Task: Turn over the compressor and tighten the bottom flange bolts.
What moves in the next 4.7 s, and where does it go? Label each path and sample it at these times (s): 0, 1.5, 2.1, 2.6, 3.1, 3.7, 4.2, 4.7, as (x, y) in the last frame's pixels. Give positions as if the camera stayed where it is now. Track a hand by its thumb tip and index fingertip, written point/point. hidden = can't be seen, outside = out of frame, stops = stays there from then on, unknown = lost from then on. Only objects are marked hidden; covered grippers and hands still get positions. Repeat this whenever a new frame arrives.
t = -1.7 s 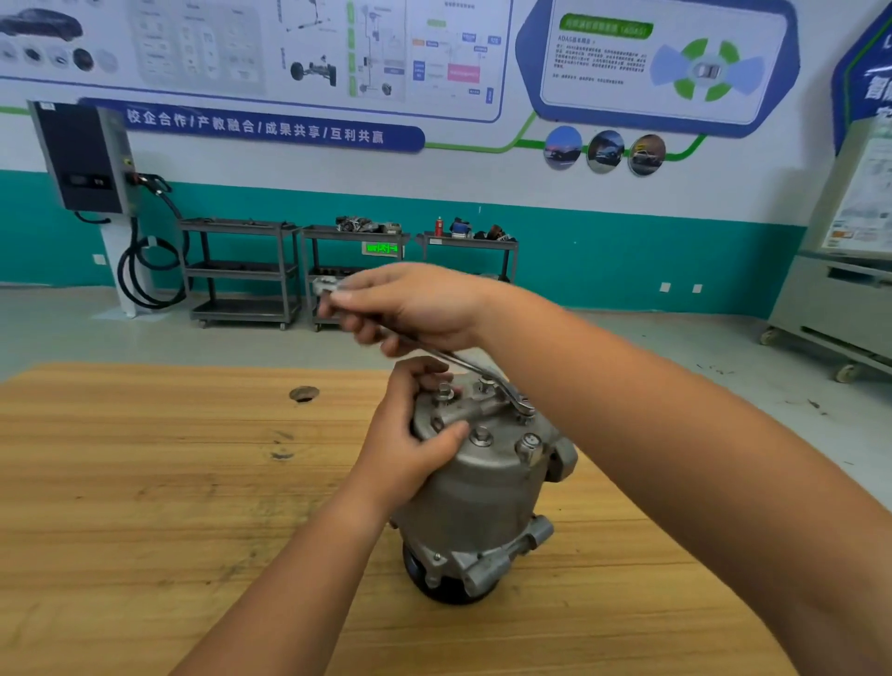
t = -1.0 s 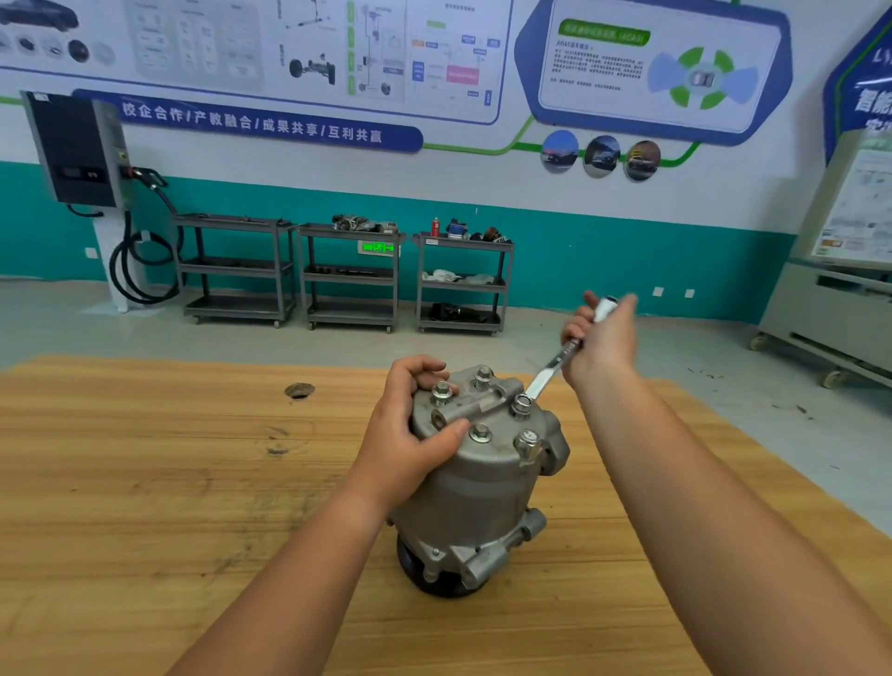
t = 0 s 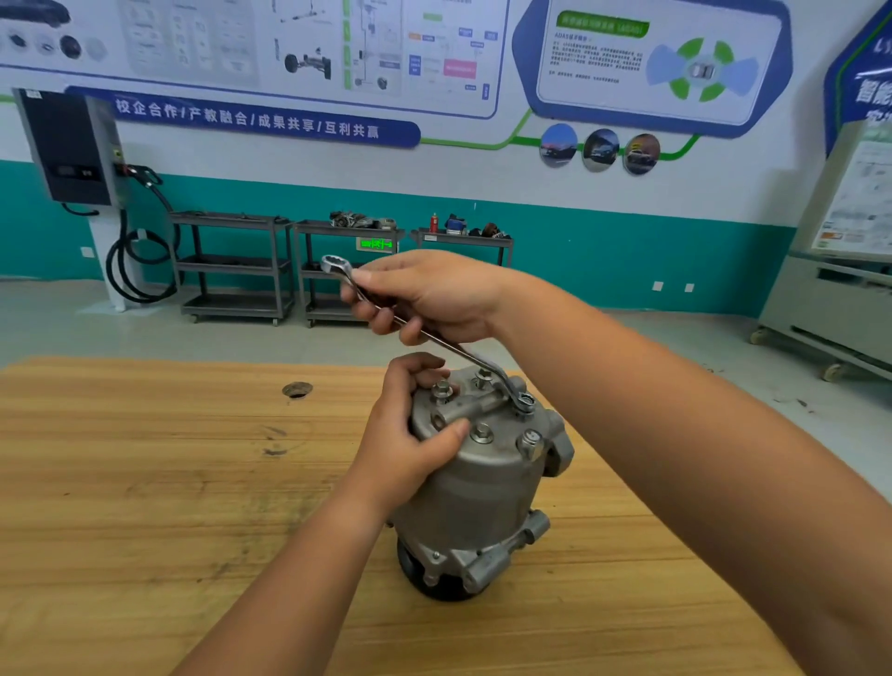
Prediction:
silver offset ring wrench: (425, 333) (403, 378) (525, 342) (671, 442) (660, 405) (636, 384) (664, 389) (641, 393)
right hand: (346, 279)/(342, 306) (314, 355)/(324, 386) (514, 285)/(509, 288) (780, 451)/(803, 396) (744, 383)/(762, 352) (727, 369)/(720, 344) (798, 375)/(749, 350) (757, 381)/(724, 374)

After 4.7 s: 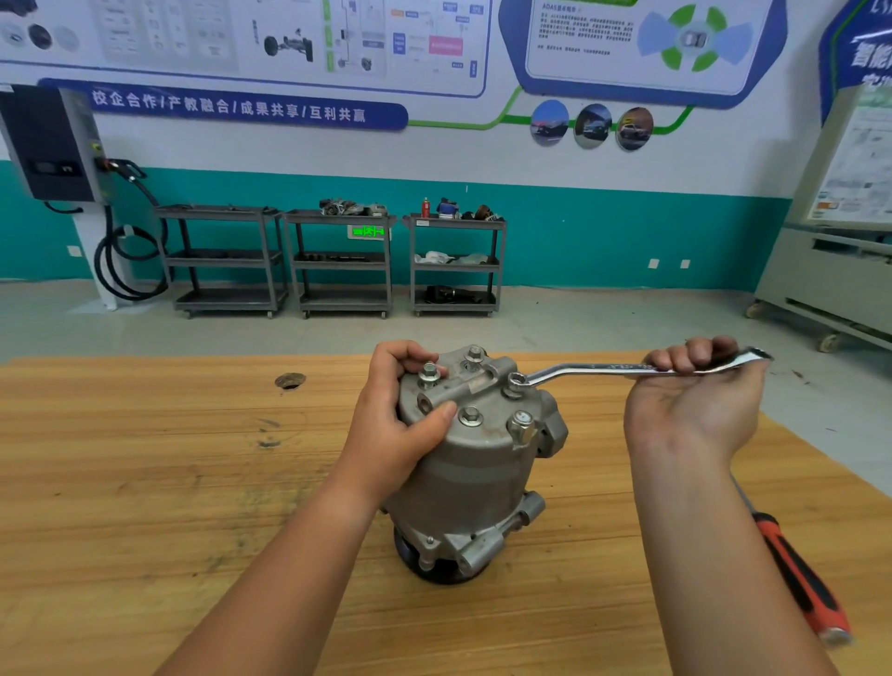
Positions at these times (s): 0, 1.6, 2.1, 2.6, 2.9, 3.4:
silver offset ring wrench: (636, 369) (295, 382) (399, 340) (410, 285) (577, 300) (560, 329)
right hand: (754, 351)/(720, 346) (308, 383)/(317, 413) (328, 303)/(327, 329) (336, 205)/(334, 201) (638, 225)/(597, 234) (608, 273)/(589, 287)

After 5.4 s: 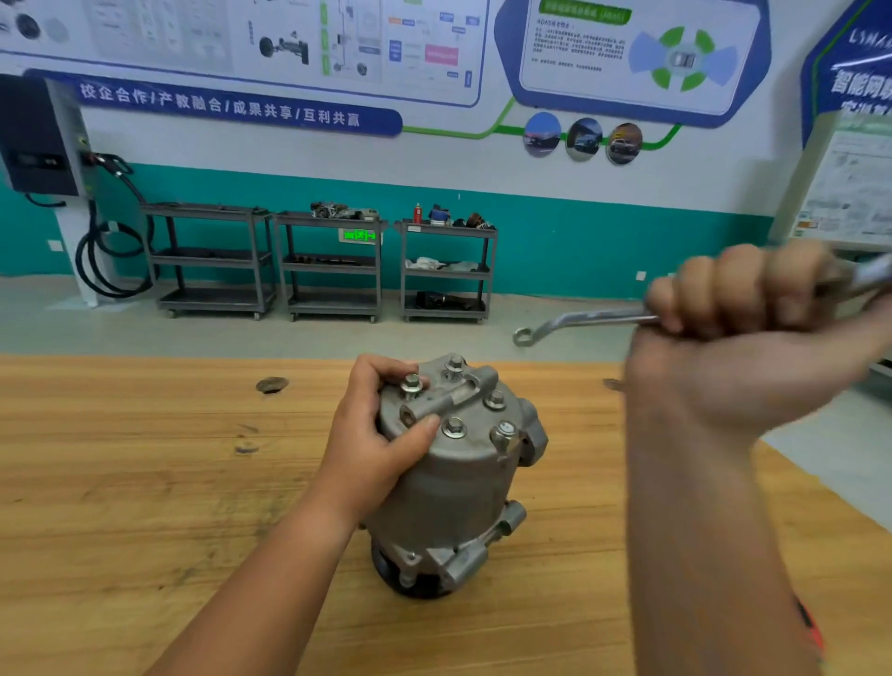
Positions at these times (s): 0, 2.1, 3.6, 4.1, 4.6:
silver offset ring wrench: (644, 316) (573, 279) hidden (377, 371) (559, 297)
right hand: (711, 239)/(711, 325) (720, 132)/(653, 226) unknown

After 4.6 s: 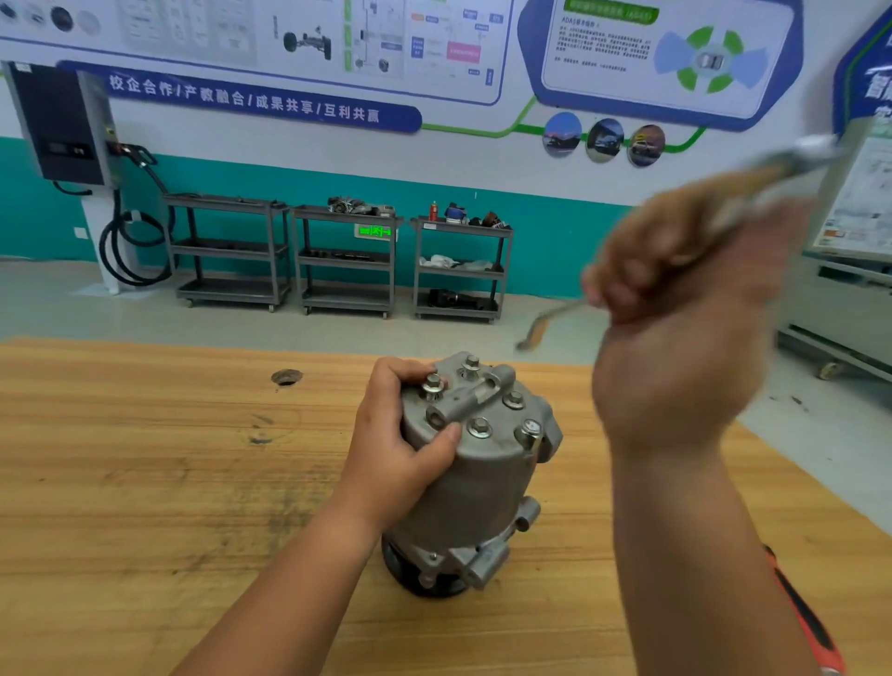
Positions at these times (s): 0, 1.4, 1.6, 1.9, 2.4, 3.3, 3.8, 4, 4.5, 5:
silver offset ring wrench: (592, 300) hidden (408, 401) (394, 345) (593, 351) (487, 355) (405, 359) (352, 286) (581, 344) (552, 348)

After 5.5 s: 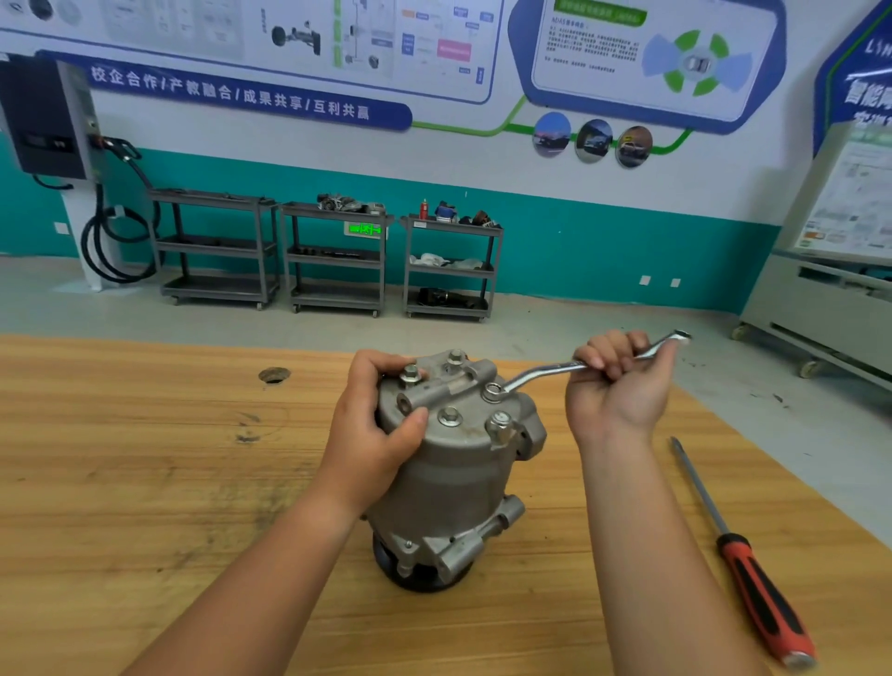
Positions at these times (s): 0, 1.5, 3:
silver offset ring wrench: (581, 364) (588, 328) (288, 379)
left hand: (425, 413)/(413, 365) (537, 452)/(468, 353) (482, 460)/(468, 358)
right hand: (671, 335)/(638, 348) (652, 266)/(638, 281) (249, 384)/(263, 402)

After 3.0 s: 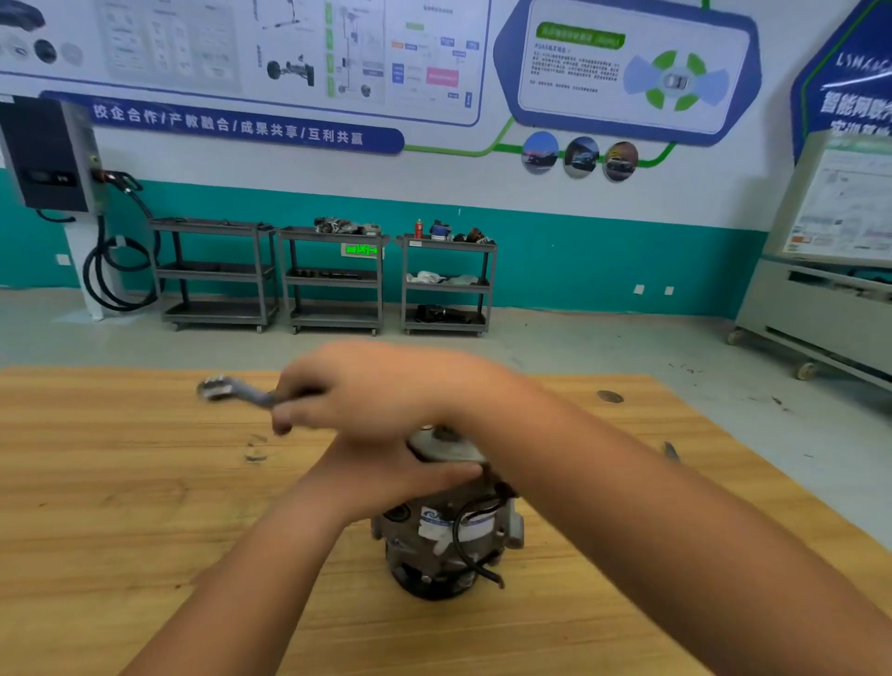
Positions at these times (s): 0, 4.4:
silver offset ring wrench: (300, 399) (390, 323)
right hand: (265, 404)/(277, 420) (389, 322)/(382, 336)

